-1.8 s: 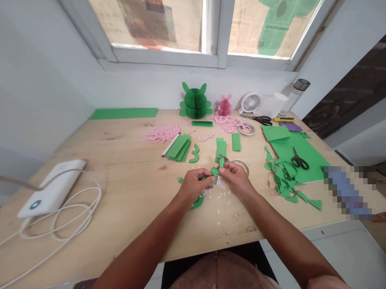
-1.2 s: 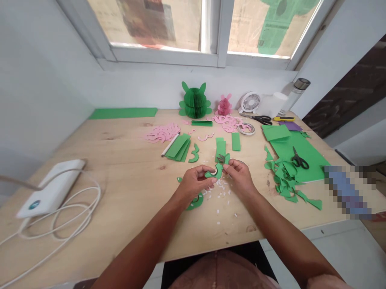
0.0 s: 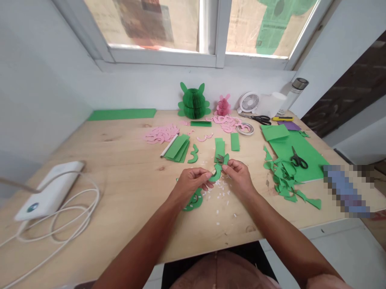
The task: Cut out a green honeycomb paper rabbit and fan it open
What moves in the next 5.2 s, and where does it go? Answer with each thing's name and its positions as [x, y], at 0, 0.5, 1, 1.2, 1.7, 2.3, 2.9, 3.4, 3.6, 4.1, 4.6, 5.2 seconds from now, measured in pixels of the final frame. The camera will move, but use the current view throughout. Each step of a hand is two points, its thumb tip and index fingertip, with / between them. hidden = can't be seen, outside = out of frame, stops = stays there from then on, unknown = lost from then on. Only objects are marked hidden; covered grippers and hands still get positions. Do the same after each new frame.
left hand: [214, 174]/[213, 178] [217, 180]/[213, 166] [217, 179]/[216, 175] [218, 179]/[215, 175] [217, 179]/[215, 177] [213, 175]/[214, 172] [209, 172]/[210, 169] [205, 168]/[206, 168] [202, 166]/[202, 167] [199, 164]/[206, 165] [200, 166]/[208, 167] [206, 170]/[206, 175]
right hand: [222, 166]/[227, 170] [224, 164]/[229, 168] [225, 163]/[225, 168] [225, 164]/[220, 166] [221, 168]/[220, 163] [220, 169]/[220, 165] [220, 169]/[219, 165] [220, 170]/[218, 164] [220, 171]/[217, 164] [224, 173]/[219, 165] stops

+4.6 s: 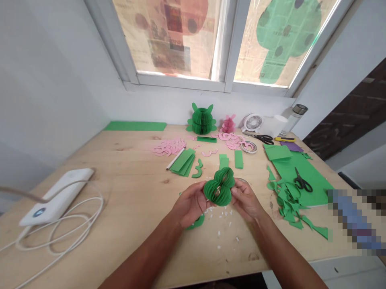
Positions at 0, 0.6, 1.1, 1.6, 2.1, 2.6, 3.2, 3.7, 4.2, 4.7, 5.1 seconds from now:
green honeycomb paper stack: [220, 188] [223, 188] [226, 196] [232, 209] [235, 210] [224, 186] [221, 183] [220, 183] [223, 189] [222, 191] [219, 190]
left hand: [206, 182]/[214, 184] [212, 186]/[211, 192] [215, 191]/[215, 196] [221, 202]/[222, 205] [225, 201]/[223, 209] [209, 187]/[214, 190] [208, 185]/[213, 185] [209, 184]/[208, 176] [211, 185]/[210, 179] [209, 183]/[210, 180] [215, 188]/[214, 180]
right hand: [232, 190]/[225, 183] [233, 186]/[227, 181] [233, 188]/[227, 188] [234, 195]/[221, 194] [231, 196]/[223, 195] [233, 180]/[228, 177] [227, 187]/[223, 173] [229, 185]/[223, 176] [227, 186]/[220, 174] [224, 189]/[217, 177] [214, 197]/[216, 178]

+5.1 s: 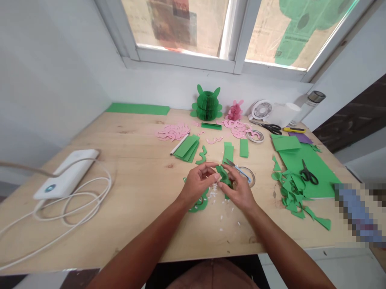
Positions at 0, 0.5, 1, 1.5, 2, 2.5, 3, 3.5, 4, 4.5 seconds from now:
green honeycomb paper stack: [224, 178] [221, 180] [222, 181] [218, 185] [220, 181] [220, 183] stops
green 3-shaped paper cutout: [191, 183] [191, 183] [191, 183] [191, 183] [191, 183] [191, 183] [191, 183] [191, 183] [193, 193] [193, 200]
left hand: [220, 176]/[219, 168] [217, 174]/[216, 168] [217, 175]/[217, 165] [219, 174]/[216, 165] [221, 180]/[217, 165] [221, 184]/[217, 164] [221, 181]/[217, 166] [199, 174]/[199, 174] [185, 186]/[189, 186] [188, 192]/[190, 195]
right hand: [218, 184]/[220, 166] [221, 183]/[220, 165] [222, 181]/[221, 167] [220, 181]/[218, 170] [223, 176]/[222, 167] [222, 179]/[219, 179] [222, 179]/[219, 177] [225, 177]/[223, 176] [223, 179]/[220, 178] [222, 181]/[220, 178]

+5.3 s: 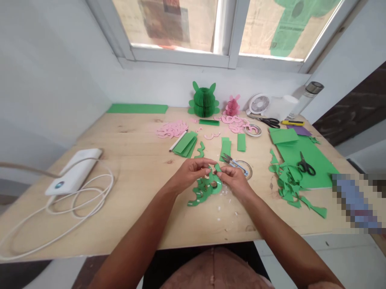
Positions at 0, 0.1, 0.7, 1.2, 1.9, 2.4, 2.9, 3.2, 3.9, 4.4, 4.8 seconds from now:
left hand: [214, 172]/[216, 165] [214, 172]/[214, 164] [212, 167]/[213, 160] [216, 170]/[211, 169] stops

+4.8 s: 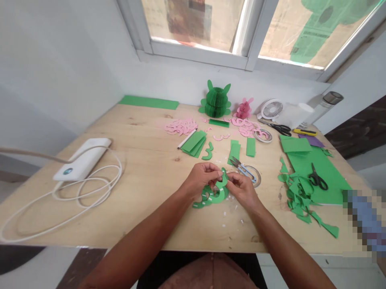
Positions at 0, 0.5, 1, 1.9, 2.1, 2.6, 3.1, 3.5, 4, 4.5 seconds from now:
green honeycomb paper stack: [221, 187] [221, 187] [222, 186] [222, 187] [222, 187] [222, 187] [221, 184] [222, 184] [223, 185] [230, 180]
green 3-shaped paper cutout: [221, 184] [221, 184] [220, 185] [222, 185] [222, 185] [222, 185] [221, 183] [222, 183] [223, 184] [230, 180]
left hand: [225, 174]/[220, 175] [225, 174]/[220, 175] [225, 174]/[220, 175] [224, 173]/[220, 175] [225, 173]/[220, 176] [224, 173]/[220, 176] [224, 171]/[220, 173] [224, 171]/[220, 173] [227, 174]/[222, 174] [230, 181]/[231, 174]
right hand: [222, 182]/[220, 183] [222, 183]/[220, 183] [223, 181]/[221, 184] [222, 183]/[220, 183] [223, 182]/[220, 182] [223, 181]/[220, 183] [225, 178]/[220, 180] [223, 179]/[221, 181] [224, 177]/[222, 180] [234, 171]/[233, 176]

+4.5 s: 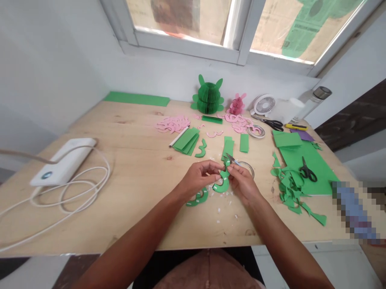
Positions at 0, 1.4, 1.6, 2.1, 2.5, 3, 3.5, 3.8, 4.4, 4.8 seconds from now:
green honeycomb paper stack: [223, 177] [215, 173] [215, 174] [216, 176] [216, 177] [215, 174] stops
left hand: [223, 178]/[224, 171] [217, 171]/[212, 169] [217, 170]/[213, 169] [218, 172]/[214, 170] [219, 174]/[216, 172] [218, 172]/[216, 168] stops
right hand: [227, 168]/[226, 173] [224, 180]/[219, 171] [223, 181]/[219, 172] [226, 177]/[220, 176] [232, 169]/[229, 171] [232, 172]/[226, 170] [231, 174]/[225, 173] stops

